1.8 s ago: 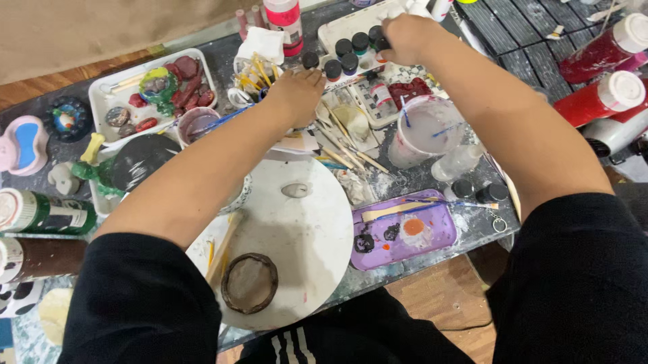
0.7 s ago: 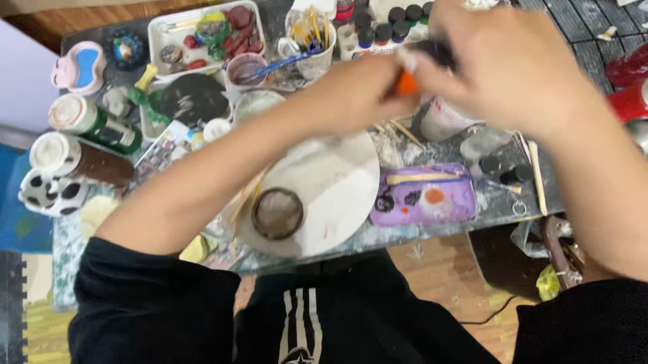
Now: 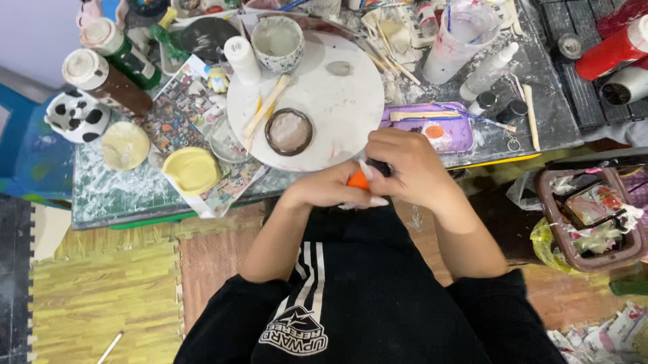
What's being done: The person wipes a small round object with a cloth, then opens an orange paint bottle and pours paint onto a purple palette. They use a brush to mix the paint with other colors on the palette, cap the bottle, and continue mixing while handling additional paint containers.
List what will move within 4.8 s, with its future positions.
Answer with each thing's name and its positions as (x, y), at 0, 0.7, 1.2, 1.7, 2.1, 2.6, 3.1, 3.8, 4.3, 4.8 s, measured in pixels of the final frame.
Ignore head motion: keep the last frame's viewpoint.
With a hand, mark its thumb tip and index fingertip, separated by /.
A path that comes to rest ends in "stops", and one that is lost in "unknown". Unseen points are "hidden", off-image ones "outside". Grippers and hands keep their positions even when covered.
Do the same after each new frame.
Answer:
orange paint bottle with black cap: (364, 176) (379, 187) (417, 84) (389, 0) outside outside outside outside outside hidden
left hand: (378, 199)/(361, 200) (374, 198)/(365, 180) (387, 154)/(376, 118) (392, 119)/(386, 93) (391, 115)/(383, 90) (391, 104)/(384, 83) outside (382, 6)/(385, 6) (366, 8)/outside (409, 188)/(416, 159)
right hand: (366, 168)/(378, 154) (379, 177)/(390, 176) (416, 97)/(431, 75) (406, 6)/outside (403, 7)/outside outside outside outside outside (491, 135)/(492, 120)

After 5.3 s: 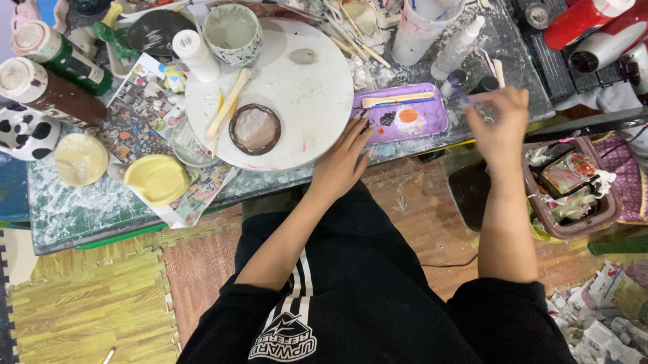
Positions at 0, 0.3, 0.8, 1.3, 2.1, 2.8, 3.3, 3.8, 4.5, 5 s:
blue-handled paintbrush: (468, 99) (507, 105) (480, 106) (464, 97) (463, 88) (472, 96) (456, 92) (457, 91) (453, 92) (500, 74)
left hand: (370, 154)/(371, 126) (370, 152)/(369, 123) (369, 151)/(363, 122) (368, 151)/(361, 122) (366, 152)/(360, 123) (365, 151)/(358, 122) (365, 151)/(359, 122) (364, 151)/(359, 123) (365, 152)/(359, 124) (389, 158)/(385, 122)
right hand: (469, 105)/(474, 102) (483, 106)/(487, 106) (456, 102)/(458, 106) (442, 99)/(446, 100) (440, 83)/(440, 99) (455, 91)/(449, 97) (435, 95)/(436, 99) (435, 94)/(436, 100) (437, 92)/(438, 98) (470, 66)/(473, 69)

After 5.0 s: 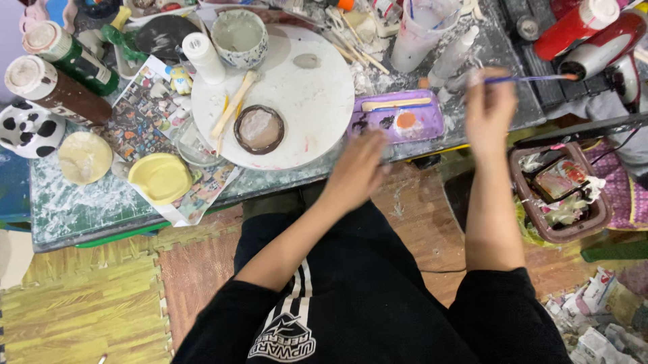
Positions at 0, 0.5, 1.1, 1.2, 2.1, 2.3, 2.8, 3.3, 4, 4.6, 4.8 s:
blue-handled paintbrush: (501, 80) (484, 17) outside outside outside stops
red-brown paint bottle: hidden outside outside outside hidden hidden outside outside (323, 118) (316, 154) (305, 146)
black cap of the red-brown paint bottle: hidden outside outside outside hidden hidden outside (349, 4) (334, 107) (332, 138) (344, 131)
left hand: (393, 160)/(388, 125) (433, 52)/outside (438, 44)/outside (440, 44)/outside outside outside (334, 7)/outside outside (332, 137)/(323, 122) (321, 145)/(308, 172) (306, 136)/(294, 165)

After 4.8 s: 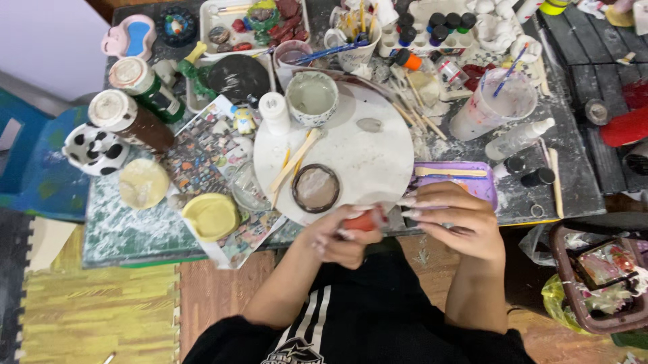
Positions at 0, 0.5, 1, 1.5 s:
red-brown paint bottle: (364, 221) (352, 184) (362, 193) (361, 192)
black cap of the red-brown paint bottle: (409, 216) (376, 172) stops
left hand: (365, 208)/(348, 234) (367, 197)/(365, 181) (375, 205)/(374, 191) (373, 204)/(373, 189)
right hand: (416, 229)/(417, 212) (387, 186)/(393, 168) (426, 121)/(422, 111) (421, 109)/(427, 97)

